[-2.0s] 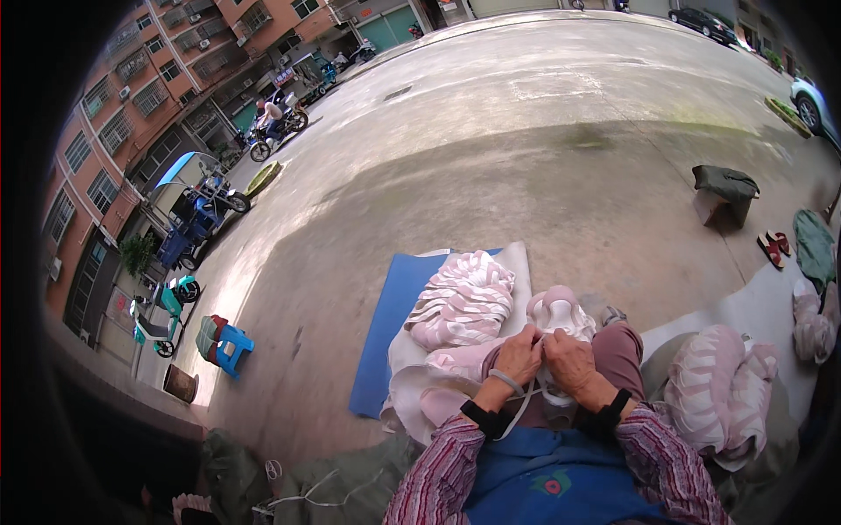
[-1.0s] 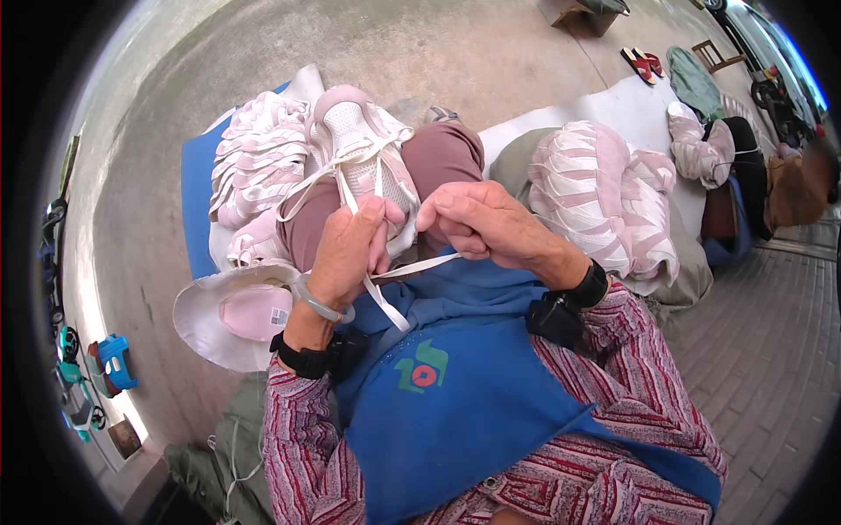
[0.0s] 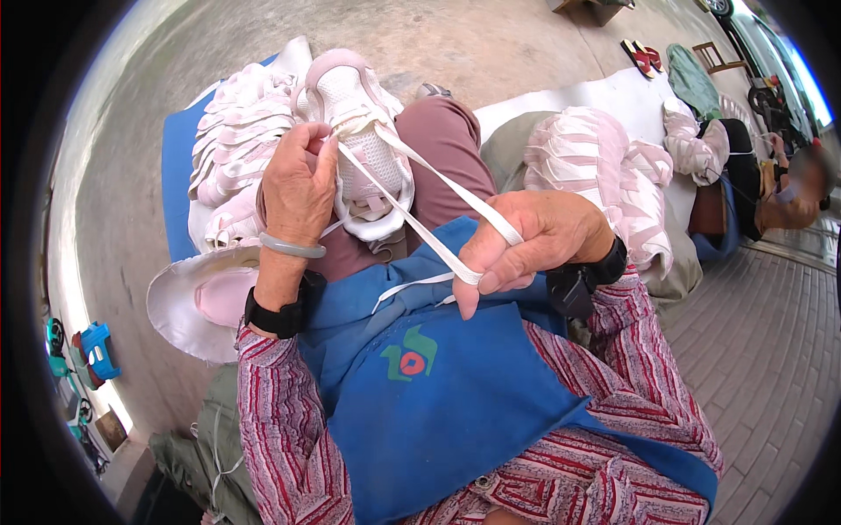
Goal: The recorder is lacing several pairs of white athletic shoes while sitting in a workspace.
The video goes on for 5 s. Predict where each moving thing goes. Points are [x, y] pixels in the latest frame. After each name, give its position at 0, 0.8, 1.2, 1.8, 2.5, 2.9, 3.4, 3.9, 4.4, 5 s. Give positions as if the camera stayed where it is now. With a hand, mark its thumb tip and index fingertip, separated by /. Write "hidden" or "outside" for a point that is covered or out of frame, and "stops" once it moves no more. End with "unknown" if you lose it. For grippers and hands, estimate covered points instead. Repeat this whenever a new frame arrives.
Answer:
white shoelace: [423, 226] [377, 237] [385, 220] [371, 224] [362, 226] [360, 224] [337, 233] [375, 216] [380, 211] [401, 199]
left hand: [331, 145]/[325, 138] [349, 164]/[374, 183] [363, 172]/[378, 179] [373, 209]/[380, 214] [368, 224]/[370, 231] [370, 227]/[369, 237] [344, 250]/[349, 260] [402, 260]/[408, 273] [343, 210]/[370, 199] [343, 206]/[369, 199]
right hand: [486, 294]/[468, 314] [410, 355]/[410, 349] [403, 192]/[415, 170] [392, 158]/[379, 121] [366, 125]/[370, 114] [364, 127]/[366, 114] [381, 112]/[385, 109] [371, 217]/[369, 191] [378, 198]/[373, 189] [405, 168]/[404, 166]

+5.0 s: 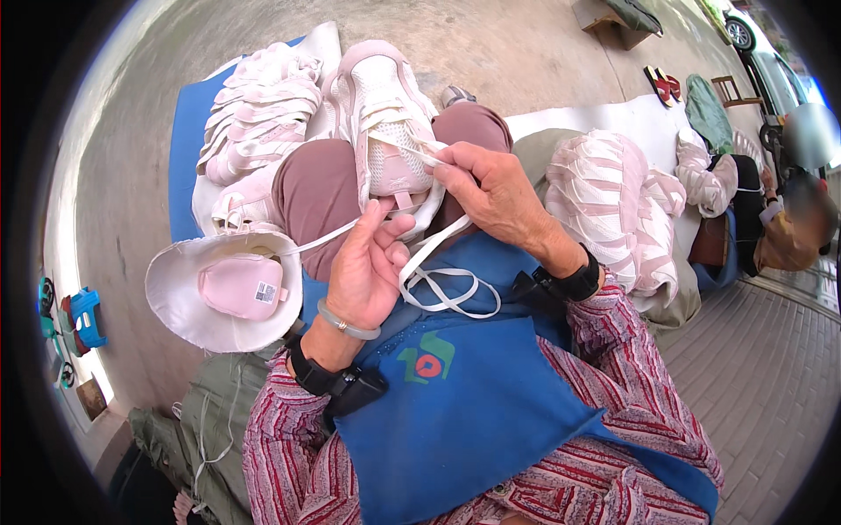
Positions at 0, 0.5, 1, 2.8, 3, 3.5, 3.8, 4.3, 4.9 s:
white shoelace: [431, 203] [435, 183] [368, 200] [423, 237] [406, 217] [385, 132] [408, 133] [386, 135] [384, 127]
left hand: [368, 203]/[395, 199] [368, 202]/[405, 205] [352, 185]/[387, 194] [474, 343]/[503, 361] [371, 332]/[427, 315] [137, 326]/[151, 344] [101, 388]/[95, 376] [301, 174]/[308, 159] [302, 155]/[303, 154]
right hand: [440, 172]/[437, 170] [445, 170]/[432, 193] [365, 270]/[373, 269] [389, 202]/[388, 147] [458, 165]/[442, 157] [673, 120]/[664, 120] [696, 125]/[682, 117] [452, 149]/[449, 132] [488, 151]/[471, 132]

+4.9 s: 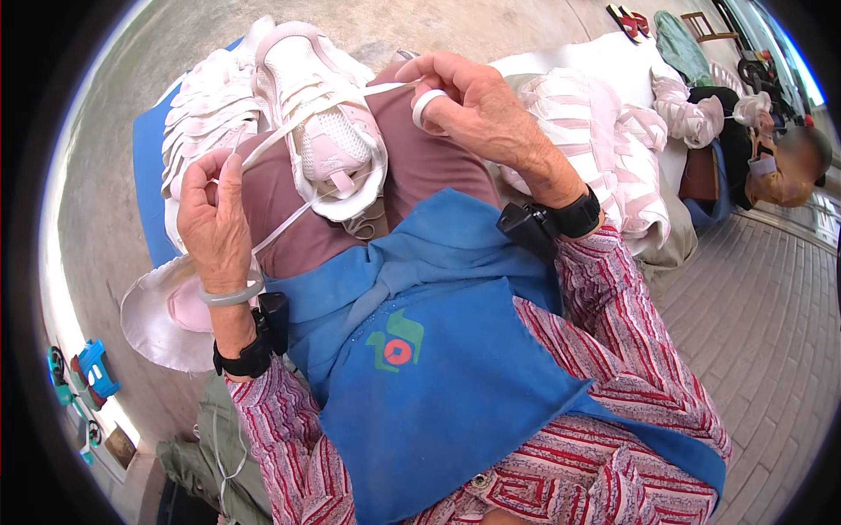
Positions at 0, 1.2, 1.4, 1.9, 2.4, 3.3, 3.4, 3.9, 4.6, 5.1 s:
white shoelace: [309, 108] [313, 107] [314, 105] [310, 106] [302, 111] [316, 99] [312, 97] [311, 98] [324, 98] [320, 96]
left hand: [235, 159]/[238, 157] [277, 132]/[282, 133] [283, 130]/[286, 131] [279, 137]/[282, 133] [292, 148]/[282, 124] [291, 131]/[295, 119] [295, 129]/[300, 118] [311, 146]/[312, 132] [305, 142]/[305, 127] [299, 146]/[293, 145]
right hand: [426, 107]/[406, 91] [397, 129]/[393, 119] [377, 101]/[379, 99] [357, 86]/[360, 84] [355, 95]/[365, 90] [362, 107]/[370, 93] [363, 108]/[365, 94] [356, 113]/[350, 102] [365, 248]/[357, 237] [371, 141]/[358, 130]

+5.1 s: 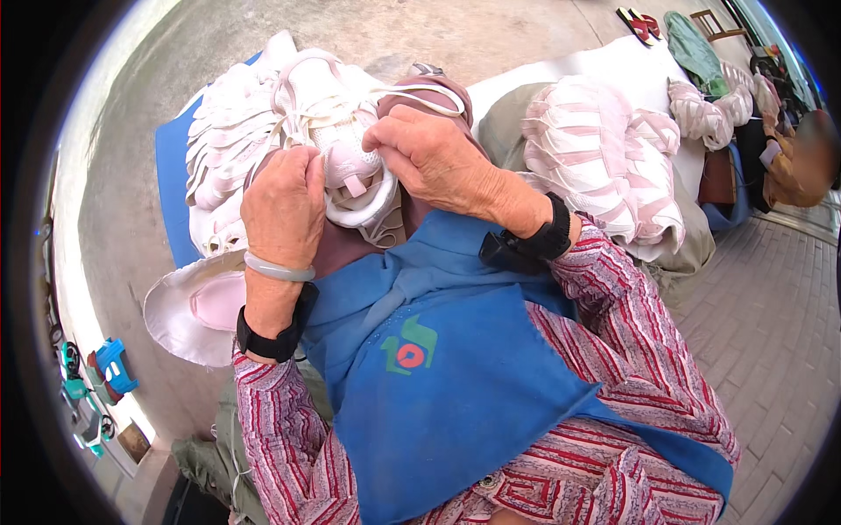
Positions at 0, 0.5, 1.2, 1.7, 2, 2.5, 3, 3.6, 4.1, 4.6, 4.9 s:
white shoelace: [336, 112] [340, 102] [343, 105] [350, 106] [339, 107] [330, 119] [331, 138] [346, 131] [343, 151] [360, 137] [351, 133]
left hand: [319, 157]/[313, 156] [313, 148]/[309, 150] [323, 142]/[322, 137] [320, 132]/[318, 120] [319, 128]/[309, 121] [322, 130]/[310, 122] [381, 161]/[385, 148] [406, 220]/[414, 217] [344, 200]/[362, 197] [354, 199]/[377, 195] [347, 190]/[364, 189]
right hand: [384, 152]/[372, 143] [358, 170]/[360, 156] [374, 174]/[378, 161] [378, 169]/[372, 153] [365, 136]/[363, 123] [355, 127]/[360, 119] [407, 105]/[388, 103] [369, 129]/[354, 119] [358, 128]/[366, 116] [399, 137]/[403, 125] [373, 116]/[363, 108]

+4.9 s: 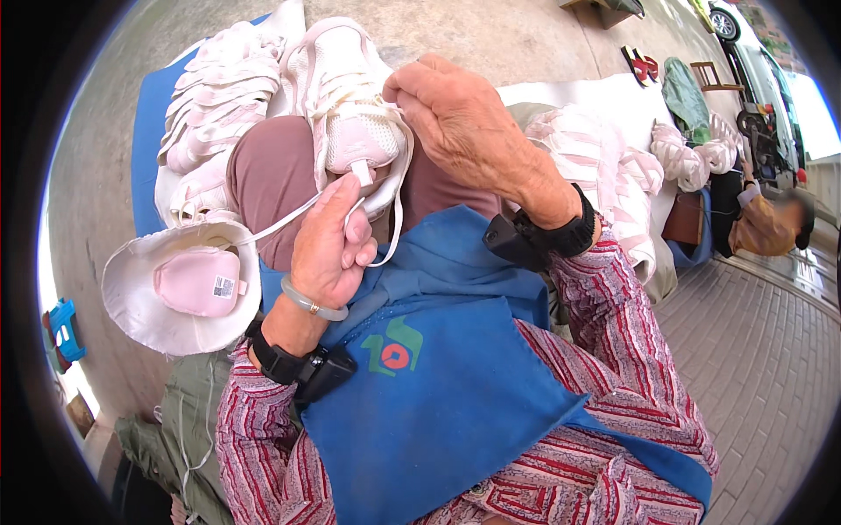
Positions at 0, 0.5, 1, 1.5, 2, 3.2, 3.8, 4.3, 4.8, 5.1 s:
white and pink sneaker: [352, 115] [349, 118] [350, 114] [351, 114] [344, 117] [343, 122] [337, 121] [344, 120] [353, 105] [348, 97]
white shoelace: [371, 115] [361, 115] [361, 109] [339, 107] [340, 99] [347, 97] [335, 96] [353, 99] [328, 114] [319, 114]
left hand: [348, 177]/[366, 179] [334, 180]/[348, 177] [332, 187]/[351, 180] [343, 203]/[357, 220] [328, 115]/[324, 107] [326, 116]/[320, 113] [324, 120]/[322, 113] [314, 117]/[310, 123] [86, 276]/[102, 311] [79, 281]/[89, 319]
right hand: [404, 104]/[394, 92] [394, 100]/[377, 85] [379, 99]/[377, 94] [370, 104]/[374, 99] [366, 111]/[372, 108] [361, 108]/[364, 105] [359, 110]/[351, 101] [402, 117]/[401, 103] [329, 211]/[322, 190] [317, 224]/[324, 212]

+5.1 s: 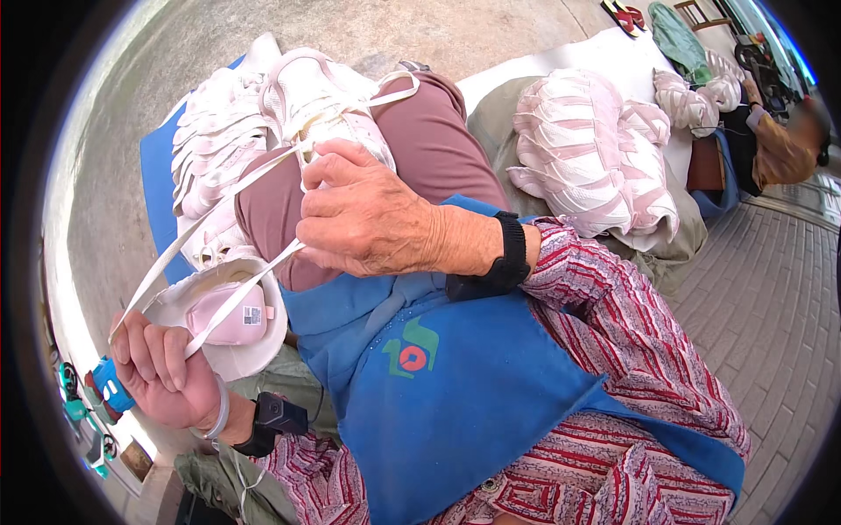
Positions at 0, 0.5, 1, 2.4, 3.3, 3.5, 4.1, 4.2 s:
white and pink sneaker: [323, 121] [332, 137] stops
white shoelace: [289, 150] [309, 139] [315, 139] [319, 125] stops
left hand: [116, 339]/[131, 367] [111, 387]/[119, 403] [122, 425]/[126, 427] [296, 128]/[301, 142] [286, 139]/[292, 146] [294, 147]/[300, 152] stops
right hand: [315, 248]/[318, 236] [542, 26]/[525, 50] [588, 39]/[568, 46] [358, 112]/[350, 107] [356, 109]/[361, 109] [355, 112]/[359, 111] stops

